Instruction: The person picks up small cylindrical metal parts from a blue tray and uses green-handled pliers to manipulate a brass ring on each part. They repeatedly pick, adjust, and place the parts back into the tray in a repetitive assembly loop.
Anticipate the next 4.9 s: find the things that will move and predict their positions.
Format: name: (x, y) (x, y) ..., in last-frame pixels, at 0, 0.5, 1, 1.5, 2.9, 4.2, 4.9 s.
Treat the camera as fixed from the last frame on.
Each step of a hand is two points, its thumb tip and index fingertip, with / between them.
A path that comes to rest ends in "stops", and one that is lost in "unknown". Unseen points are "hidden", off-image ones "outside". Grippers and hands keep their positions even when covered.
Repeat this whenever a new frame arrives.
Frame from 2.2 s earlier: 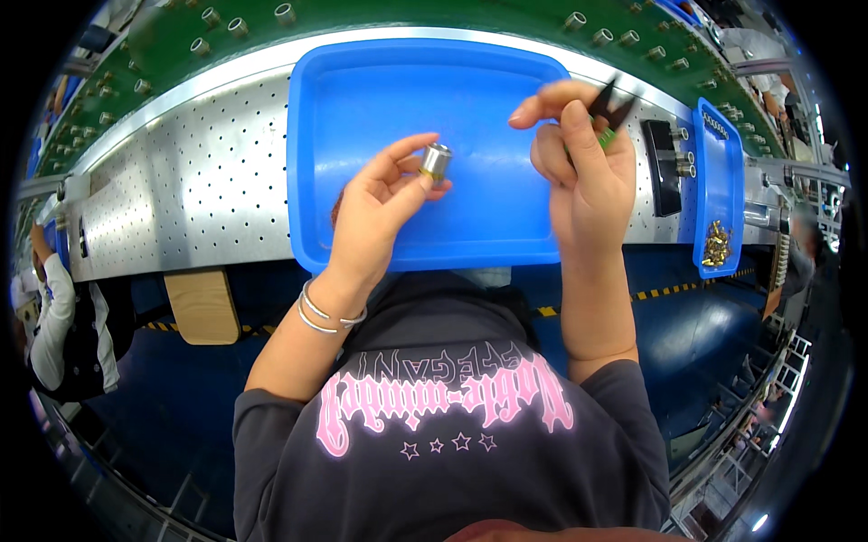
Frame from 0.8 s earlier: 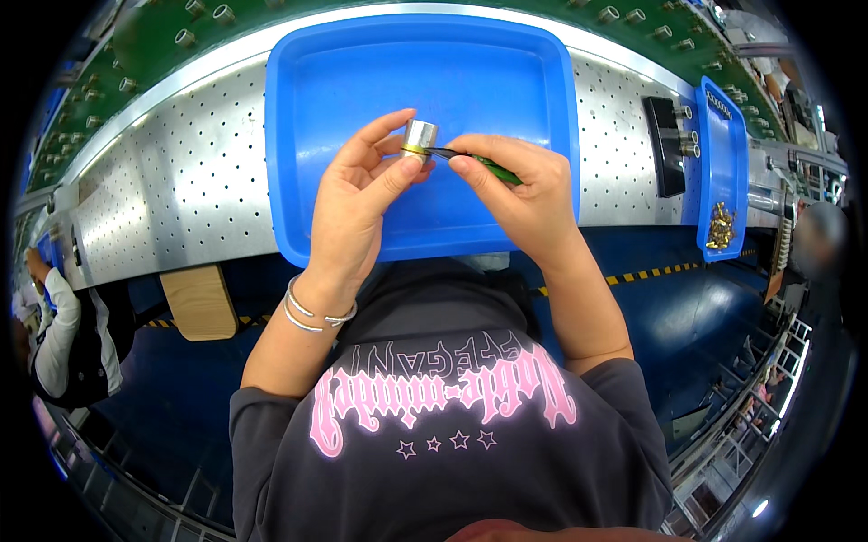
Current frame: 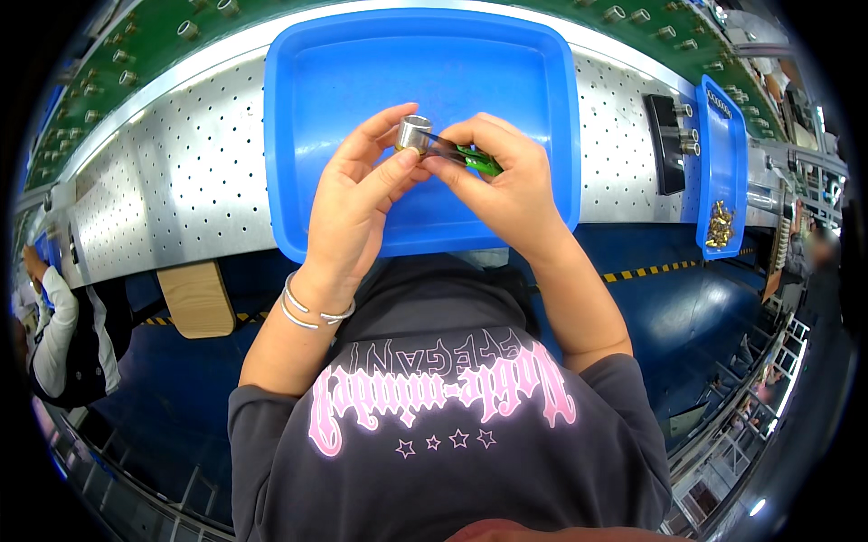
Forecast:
green-handled snips: (464, 154) (487, 151) (496, 142) (493, 159) (478, 164) stops
left hand: (410, 147)/(411, 108) (404, 144)/(413, 110) (428, 157)/(418, 107) (419, 159)/(423, 109) (422, 160)/(415, 109) (431, 171)/(415, 108) unknown
right hand: (435, 165)/(441, 140) (453, 152)/(459, 133) (462, 136)/(466, 120) (461, 160)/(468, 133) (451, 169)/(460, 150) stops

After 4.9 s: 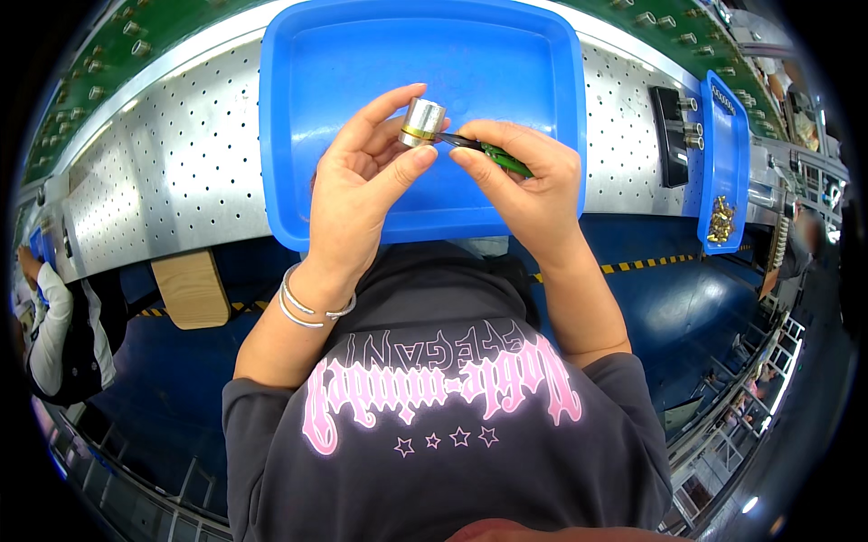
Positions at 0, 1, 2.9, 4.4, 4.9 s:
green-handled snips: (486, 149) (503, 124) (420, 141) (531, 113) (524, 113)
metal cylinder with brass ring: hidden (441, 138) (383, 114) (342, 112) (334, 115)
right hand: (457, 155)/(465, 133) (468, 135)/(455, 129) (425, 155)/(432, 133) (514, 109)/(526, 104) (511, 114)/(521, 106)

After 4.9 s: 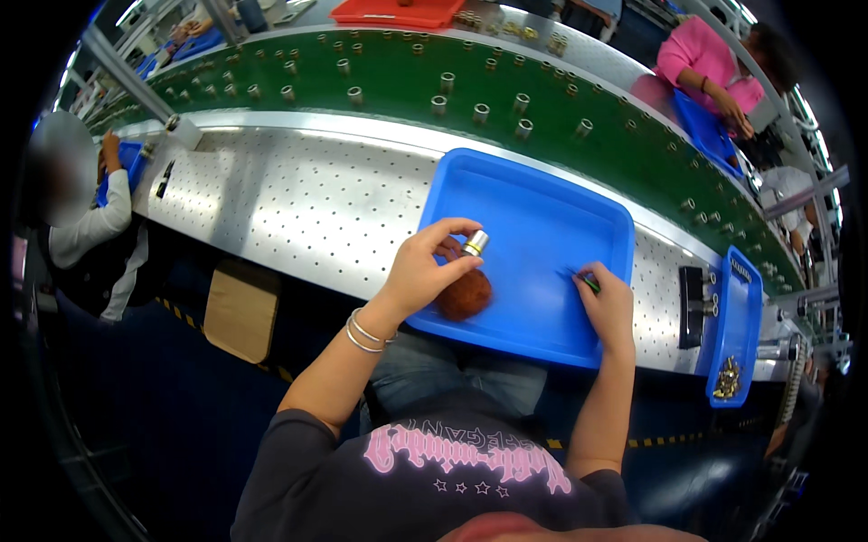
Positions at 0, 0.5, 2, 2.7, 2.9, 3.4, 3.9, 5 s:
green-handled snips: (587, 282) (587, 285) (542, 318) (530, 324) (529, 324) (525, 323) (539, 301) (545, 315)
metal cylinder with brass ring: (475, 244) (461, 239) (502, 291) (497, 291) (497, 294) (499, 296) (502, 305) (510, 299)
left hand: (475, 262)/(477, 231) (463, 255)/(462, 214) (508, 315)/(507, 267) (502, 316)/(502, 270) (501, 317)/(505, 272) (499, 316)/(506, 276) (504, 320)/(510, 277) (503, 303)/(513, 277)
right hand: (579, 281)/(587, 277) (578, 282)/(584, 277) (527, 318)/(533, 308) (518, 328)/(529, 316) (517, 328)/(529, 317) (513, 330)/(527, 314) (521, 301)/(519, 297) (524, 316)/(530, 291)

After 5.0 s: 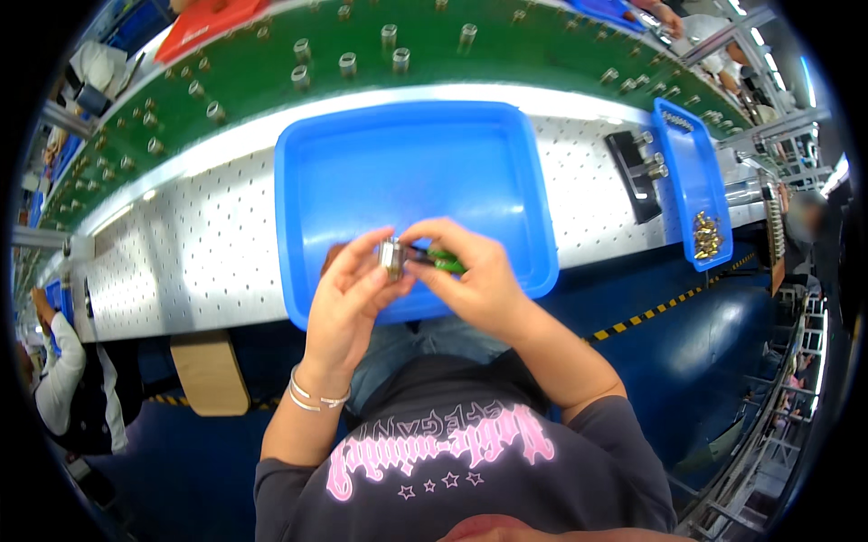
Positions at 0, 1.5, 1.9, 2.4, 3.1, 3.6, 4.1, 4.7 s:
green-handled snips: (439, 259) (542, 108) (545, 135) (518, 136) (538, 126) (438, 66) (420, 161) (374, 214)
metal cylinder with brass ring: (392, 257) (453, 28) stops
metal cylinder with brass ring: (401, 60) (401, 60) (401, 60) (401, 60) (401, 60) (432, 65) (373, 171) (374, 178)
left hand: (381, 268)/(388, 231) (298, 258)/(295, 226) (289, 245)/(274, 208) (279, 258)/(264, 227) (263, 270)/(270, 255) (334, 227)/(341, 193) (354, 190)/(358, 156) (372, 216)/(360, 156)
right hand: (415, 270)/(410, 239) (525, 98)/(526, 101) (529, 124)/(530, 125) (507, 129)/(508, 127) (524, 121)/(523, 119) (439, 68)/(438, 63) (392, 169)/(387, 170) (386, 213)/(367, 190)

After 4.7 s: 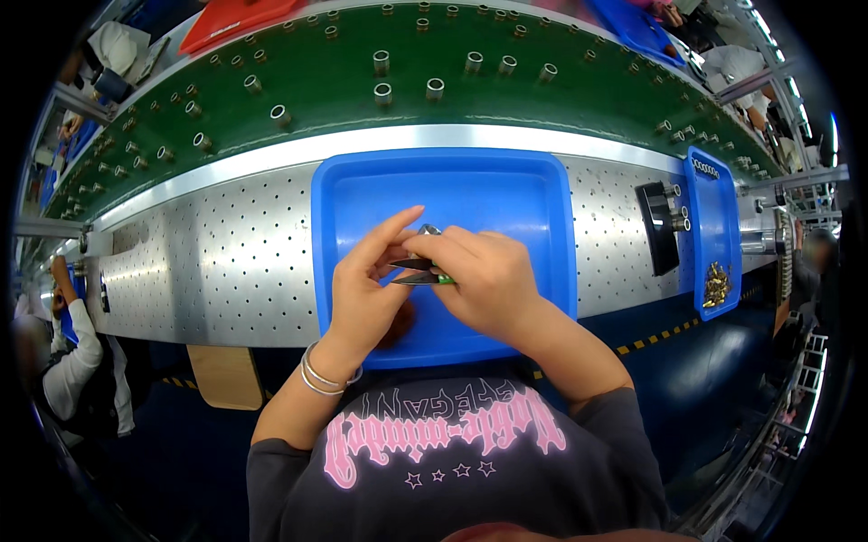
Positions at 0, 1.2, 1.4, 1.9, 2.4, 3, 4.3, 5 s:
green-handled snips: (427, 272) (498, 263) (507, 236) (495, 229) (479, 241) (492, 208) (491, 223) (454, 262)
metal cylinder with brass ring: (429, 234) (421, 239) (434, 253) (421, 249) (421, 247) (438, 263) (402, 248) (404, 246)
left hand: (422, 268)/(415, 208) (418, 254)/(416, 211) (429, 272)/(419, 211) (418, 264)/(418, 223) (419, 263)/(419, 223) (434, 283)/(428, 224) (402, 263)/(403, 224) (405, 266)/(397, 223)
right hand: (438, 270)/(423, 250) (462, 268)/(461, 263) (471, 252)/(468, 227) (460, 245)/(455, 245) (443, 257)/(441, 260) (453, 223)/(444, 227) (480, 210)/(459, 192) (436, 269)/(438, 252)

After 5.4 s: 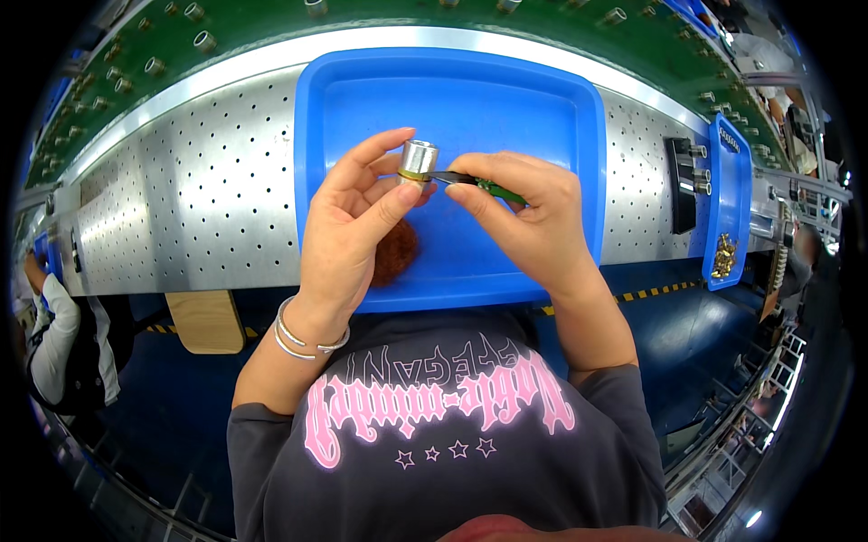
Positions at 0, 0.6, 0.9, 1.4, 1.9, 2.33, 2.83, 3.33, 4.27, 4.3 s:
green-handled snips: (481, 186) (476, 182) (489, 179) (489, 189) (500, 205) (520, 163) (483, 189) (483, 194) (571, 130) (597, 116)
metal cylinder with brass ring: (418, 161) (417, 162) (426, 162) (421, 162) (427, 178) (418, 166) (413, 166) (416, 171) (407, 120) (412, 86)
left hand: (418, 189)/(408, 134) (413, 179)/(415, 133) (409, 170)/(421, 133) (425, 192)/(420, 133) (423, 201)/(433, 148) (419, 190)/(422, 138) (424, 196)/(411, 132) (430, 204)/(413, 138) (425, 110)/(426, 114) (425, 86)/(427, 94)
right hand: (453, 194)/(458, 170) (457, 193)/(458, 169) (463, 177)/(469, 163) (467, 188)/(466, 166) (480, 205)/(474, 179) (486, 177)/(499, 141) (455, 193)/(462, 173) (455, 198)/(460, 180) (569, 122)/(584, 113) (582, 109)/(596, 107)

